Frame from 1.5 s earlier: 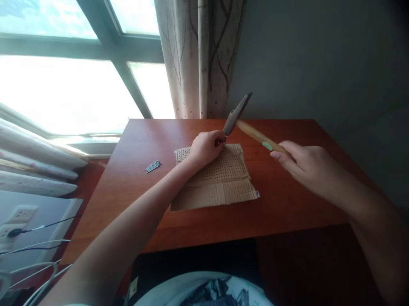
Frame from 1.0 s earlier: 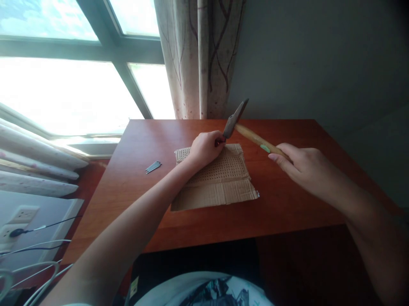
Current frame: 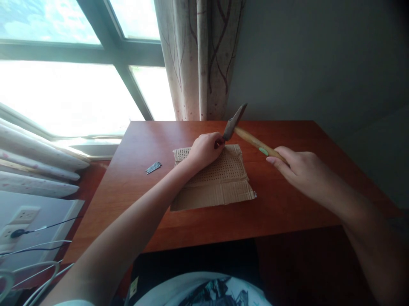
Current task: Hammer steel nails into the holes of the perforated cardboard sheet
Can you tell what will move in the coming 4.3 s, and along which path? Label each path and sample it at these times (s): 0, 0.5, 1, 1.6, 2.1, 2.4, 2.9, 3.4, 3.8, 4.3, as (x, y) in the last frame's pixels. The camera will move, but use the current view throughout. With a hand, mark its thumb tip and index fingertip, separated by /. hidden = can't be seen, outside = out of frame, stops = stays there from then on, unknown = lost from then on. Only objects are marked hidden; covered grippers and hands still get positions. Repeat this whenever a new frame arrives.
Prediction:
hammer with wooden handle: (258, 144) (257, 144) (257, 145) (252, 149) (255, 149) (282, 131) (303, 136) (309, 143) (308, 144) (311, 145)
left hand: (220, 145)/(223, 145) (224, 164)/(226, 156) (224, 164)/(226, 156) (224, 164)/(225, 155) (224, 164)/(226, 156) (224, 164)/(226, 155) (224, 164)/(225, 155) (221, 160)/(224, 148) (215, 148)/(217, 148) (164, 141)/(166, 140)
right hand: (267, 159)/(282, 166) (268, 158)/(283, 167) (267, 159)/(282, 168) (263, 162)/(275, 170) (264, 162)/(273, 170) (279, 153)/(282, 161) (282, 135)/(286, 155) (287, 140)/(286, 160) stops

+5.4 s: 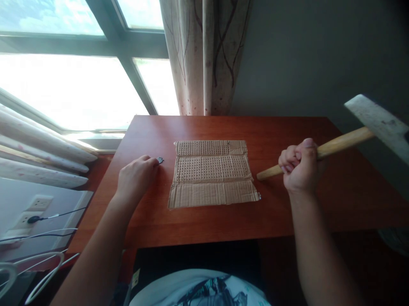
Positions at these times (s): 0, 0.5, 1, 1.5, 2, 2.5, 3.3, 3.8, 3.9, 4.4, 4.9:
hammer with wooden handle: (337, 145) (337, 145) (336, 146) (338, 147) (347, 147) (342, 151) (322, 150) (319, 149) (318, 148) (265, 135) (262, 132)
steel nail: hidden hidden (158, 165) (226, 132) (227, 136) stops
left hand: (158, 165)/(157, 167) (158, 165)/(157, 168) (158, 171)/(157, 174) (223, 139)/(224, 135) (224, 139)/(224, 139) (224, 138)/(225, 139) stops
right hand: (305, 139)/(303, 162) (305, 139)/(302, 162) (304, 140)/(301, 162) (304, 140)/(302, 163) (314, 140)/(306, 162) (305, 144)/(303, 166) (292, 142)/(291, 166) (289, 142)/(290, 166) (288, 143)/(288, 165) (259, 143)/(268, 154) (255, 139)/(277, 150)

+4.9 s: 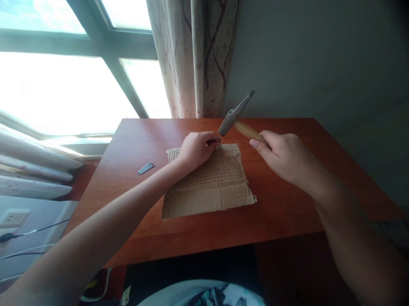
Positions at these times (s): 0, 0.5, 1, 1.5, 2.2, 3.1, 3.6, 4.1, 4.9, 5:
hammer with wooden handle: (254, 136) (250, 139) (250, 140) (254, 132) (249, 139) (245, 145) (300, 131) (302, 136) (299, 135) (298, 133)
left hand: (216, 143)/(219, 145) (216, 144)/(218, 146) (215, 155)/(215, 147) (217, 164)/(217, 151) (216, 164)/(217, 151) (216, 164)/(217, 151) (216, 164)/(217, 151) (216, 164)/(217, 151) (205, 155)/(207, 139) (185, 150)/(186, 137)
right hand: (248, 143)/(270, 154) (248, 145)/(262, 154) (250, 145)/(259, 155) (252, 140)/(264, 151) (246, 146)/(256, 154) (243, 150)/(252, 157) (276, 125)/(278, 145) (282, 128)/(276, 149) (274, 131)/(273, 152) (276, 130)/(274, 150)

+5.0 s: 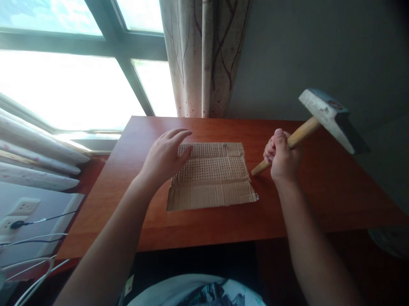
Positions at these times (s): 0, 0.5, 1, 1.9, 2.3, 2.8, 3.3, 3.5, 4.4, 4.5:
hammer with wooden handle: (302, 133) (298, 134) (301, 136) (304, 138) (309, 139) (309, 142) (311, 144) (312, 144) (257, 139) (254, 138)
steel nail: hidden hidden hidden (200, 134) (223, 138) stops
left hand: (191, 147)/(193, 134) (155, 165)/(156, 165) (155, 165)/(155, 167) (199, 141)/(199, 138) (220, 141)/(221, 141) stops
right hand: (280, 129)/(277, 149) (275, 130)/(274, 152) (278, 130)/(277, 151) (282, 131)/(277, 152) (283, 132)/(280, 153) (283, 134)/(279, 154) (284, 135)/(281, 156) (284, 135)/(281, 156) (252, 145)/(261, 153) (249, 143)/(262, 152)

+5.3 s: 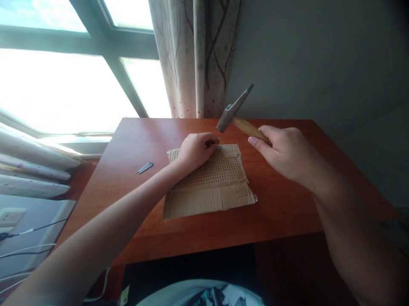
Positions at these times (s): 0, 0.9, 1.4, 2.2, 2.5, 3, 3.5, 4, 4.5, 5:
hammer with wooden handle: (254, 133) (249, 140) (248, 138) (246, 142) (243, 143) (249, 139) (299, 133) (306, 138) (307, 140) (309, 140)
left hand: (216, 145)/(218, 146) (215, 165)/(219, 154) (214, 163)/(219, 155) (214, 163)/(219, 154) (215, 163)/(218, 154) (214, 163)/(218, 154) (214, 163)/(218, 154) (215, 164)/(218, 153) (150, 165)/(150, 165) (149, 170)/(149, 171)
right hand: (250, 140)/(264, 150) (246, 146)/(259, 154) (246, 145)/(258, 153) (244, 149)/(253, 157) (242, 150)/(249, 158) (245, 146)/(255, 153) (280, 127)/(277, 150) (284, 130)/(285, 155) stops

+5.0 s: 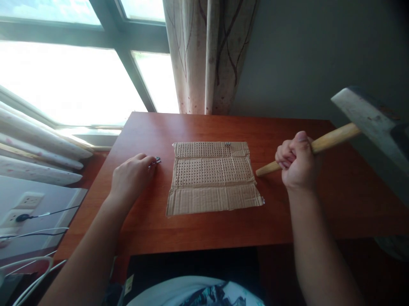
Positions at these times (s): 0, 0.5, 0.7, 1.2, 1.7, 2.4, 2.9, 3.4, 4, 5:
hammer with wooden handle: (330, 140) (335, 142) (333, 141) (333, 141) (334, 141) (335, 141) (327, 142) (263, 139) (259, 133) (256, 136)
steel nail: hidden (160, 160) (176, 143) (223, 138) (223, 139) (224, 139) (224, 140) stops
left hand: (156, 164)/(155, 165) (159, 164)/(159, 162) (175, 148)/(175, 144) (222, 140)/(223, 142) (222, 140)/(222, 142) (221, 140)/(223, 141) (221, 142)/(223, 143) (222, 142)/(223, 143) (221, 143)/(224, 144) (220, 162)/(223, 150)
right hand: (301, 132)/(300, 159) (305, 133)/(302, 159) (302, 133)/(301, 159) (301, 132)/(300, 160) (303, 133)/(300, 159) (302, 133)/(301, 160) (300, 131)/(296, 159) (254, 145)/(270, 155) (252, 139)/(268, 148) (250, 141)/(265, 149)

